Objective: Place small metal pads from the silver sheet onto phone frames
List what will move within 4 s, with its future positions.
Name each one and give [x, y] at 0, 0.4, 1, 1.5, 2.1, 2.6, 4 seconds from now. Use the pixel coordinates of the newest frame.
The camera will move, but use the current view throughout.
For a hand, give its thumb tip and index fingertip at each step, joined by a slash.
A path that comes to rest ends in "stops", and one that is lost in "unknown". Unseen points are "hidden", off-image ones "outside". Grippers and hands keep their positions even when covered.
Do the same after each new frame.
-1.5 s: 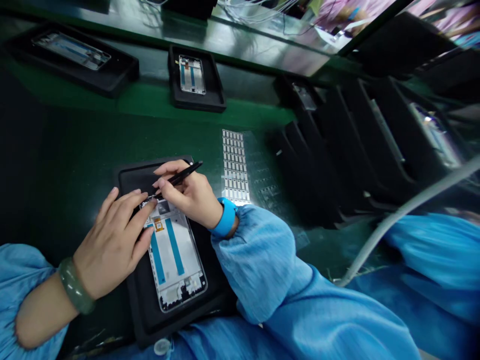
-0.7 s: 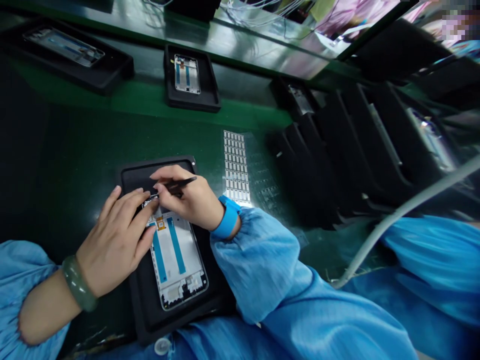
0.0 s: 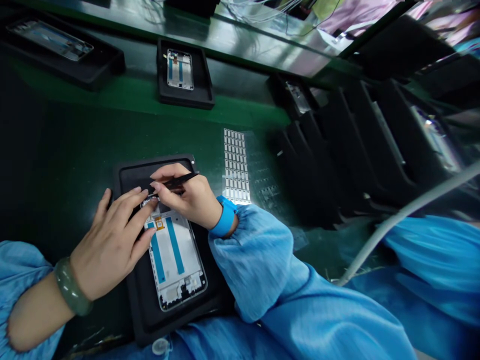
black tweezers: [175, 182] [174, 184] [171, 178] [176, 176] [211, 166] [187, 157] [235, 113]
black tray with phone frame: [172, 249] [172, 249] [172, 249] [172, 249] [172, 249] [170, 248] [168, 73]
black tray with phone frame: [185, 73] [185, 73] [185, 73] [185, 73] [185, 73] [161, 62] hidden
left hand: [150, 228]/[157, 202] [150, 228]/[157, 202] [151, 228]/[158, 202] [150, 227]/[156, 201] [150, 225]/[157, 208] [156, 106]/[153, 92] unknown
right hand: [157, 185]/[153, 178] [154, 187]/[149, 181] [151, 183]/[146, 177] [158, 180]/[153, 174] [184, 167]/[181, 163] [183, 161]/[181, 156] [237, 73]/[222, 93]

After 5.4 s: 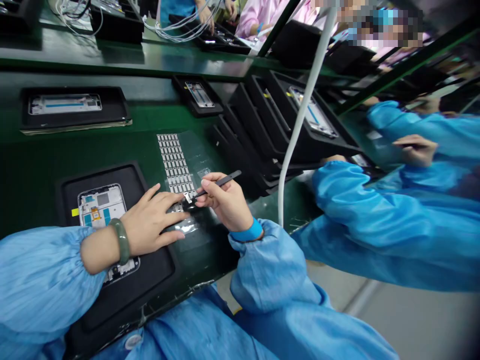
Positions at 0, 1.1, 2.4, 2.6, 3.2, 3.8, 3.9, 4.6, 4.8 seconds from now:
black tweezers: [217, 184] [126, 181] [127, 183] [131, 173] [123, 180] [121, 186] [121, 184] [117, 186] [113, 183]
small metal pad: [187, 198] [101, 202] hidden hidden hidden hidden hidden hidden hidden
left hand: [183, 231]/[188, 216] [111, 242]/[103, 218] [106, 236]/[111, 211] [106, 236]/[111, 212] [107, 237]/[109, 211] stops
right hand: [200, 182]/[202, 180] [104, 186]/[114, 178] [103, 196]/[110, 188] [103, 184]/[113, 178] [102, 193]/[104, 186] [103, 195]/[100, 191] [104, 195]/[100, 190] [102, 196]/[96, 190] [101, 195]/[95, 188]

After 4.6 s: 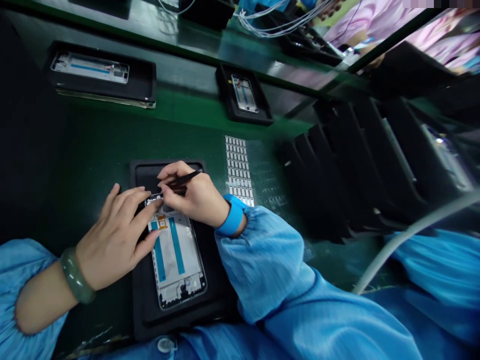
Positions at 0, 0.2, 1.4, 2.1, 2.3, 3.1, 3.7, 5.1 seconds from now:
black tweezers: [181, 181] [177, 176] [181, 176] [174, 178] [172, 176] [171, 184] [198, 120] [266, 122]
black tray with phone frame: [179, 249] [179, 249] [179, 249] [179, 249] [179, 249] [179, 249] [162, 172] [169, 76]
black tray with phone frame: [245, 95] [245, 95] [245, 95] [245, 95] [245, 95] [245, 95] [245, 95] [268, 93]
left hand: [154, 228]/[161, 201] [154, 228]/[161, 200] [156, 228]/[161, 202] [155, 228]/[160, 202] [156, 228]/[161, 201] [155, 227]/[161, 203] [147, 208]/[152, 177] [152, 105]/[150, 87]
right hand: [163, 187]/[159, 178] [162, 186]/[158, 176] [161, 184]/[162, 174] [158, 186]/[155, 179] [157, 184]/[154, 176] [162, 184]/[159, 182] [200, 124]/[198, 121] [264, 127]/[262, 118]

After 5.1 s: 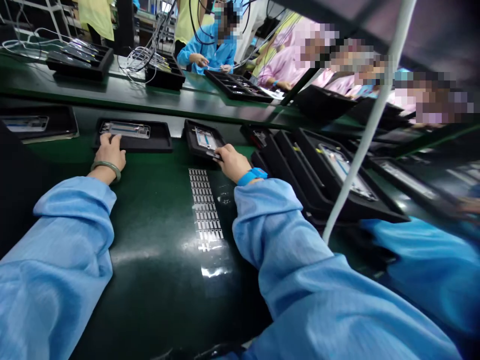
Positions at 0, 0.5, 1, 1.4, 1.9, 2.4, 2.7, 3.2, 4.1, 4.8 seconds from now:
black tweezers: [217, 156] [228, 185] [248, 240] [225, 238] [223, 235] [225, 234] [230, 230] [193, 223] [160, 213] [158, 214]
black tray with phone frame: [133, 135] [127, 146] stops
black tray with phone frame: [205, 140] [156, 227] [151, 294] [153, 289] stops
small metal pad: hidden hidden hidden hidden hidden hidden [205, 242] [159, 252] [134, 233] hidden
left hand: [126, 153]/[123, 139] [119, 184]/[114, 166] [130, 215]/[133, 199] [202, 288]/[207, 264] [203, 288]/[206, 263] [203, 287]/[206, 264] [202, 283]/[206, 258] [153, 260]/[153, 245] [132, 274]/[132, 245] [130, 269]/[138, 238]
right hand: [217, 159]/[214, 153] [176, 279]/[171, 272] [248, 231]/[233, 237] [213, 232]/[218, 235] [211, 229]/[216, 234] [212, 226]/[217, 233] [218, 220]/[219, 229] [170, 221]/[176, 226] [137, 216]/[149, 217] [136, 219]/[147, 218]

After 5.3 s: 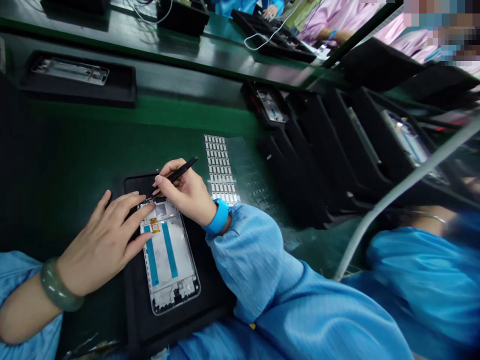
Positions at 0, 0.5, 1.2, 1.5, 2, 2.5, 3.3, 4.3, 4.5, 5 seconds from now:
black tweezers: [176, 174] [170, 182] [161, 190] [173, 178] [171, 179] [170, 181] [169, 178] [169, 169] [199, 148] [174, 172]
right hand: [156, 178]/[161, 175] [152, 185]/[155, 184] [148, 193]/[146, 193] [152, 183]/[156, 182] [150, 184]/[155, 183] [148, 188]/[153, 185] [150, 185]/[152, 181] [170, 170]/[171, 164] [174, 145]/[175, 158] [148, 184]/[164, 177]

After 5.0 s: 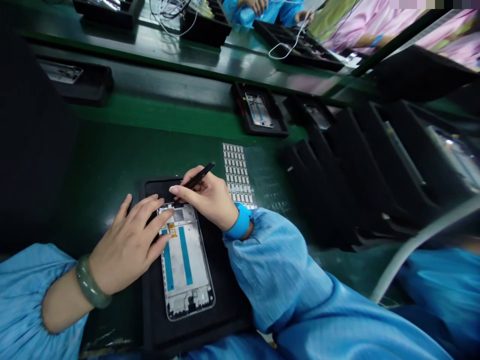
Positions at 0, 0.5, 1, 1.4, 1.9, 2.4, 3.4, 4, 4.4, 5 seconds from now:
black tweezers: [195, 180] [179, 199] [188, 192] [195, 169] [205, 105] [253, 124] [257, 114] [271, 100] [254, 201] [283, 232]
black tray with phone frame: [191, 262] [191, 262] [191, 262] [190, 264] [162, 114] [157, 51] stops
black tray with phone frame: [259, 110] [259, 110] [259, 110] [259, 110] [259, 110] [249, 102] [233, 105] [231, 98] [190, 193] [167, 252]
left hand: [167, 235]/[174, 210] [167, 235]/[172, 212] [167, 234]/[173, 209] [167, 234]/[174, 214] [144, 206]/[145, 180] [146, 206]/[147, 188] [146, 205]/[146, 187] [146, 206]/[147, 188] [141, 200]/[138, 171] [159, 217]/[153, 184]
right hand: [170, 190]/[184, 184] [162, 203]/[168, 197] [165, 204]/[174, 195] [193, 173]/[190, 169] [202, 114]/[208, 115] [258, 130]/[255, 127] [257, 120]/[259, 120] [247, 114]/[262, 114] [226, 214]/[237, 214] [271, 224]/[265, 225]

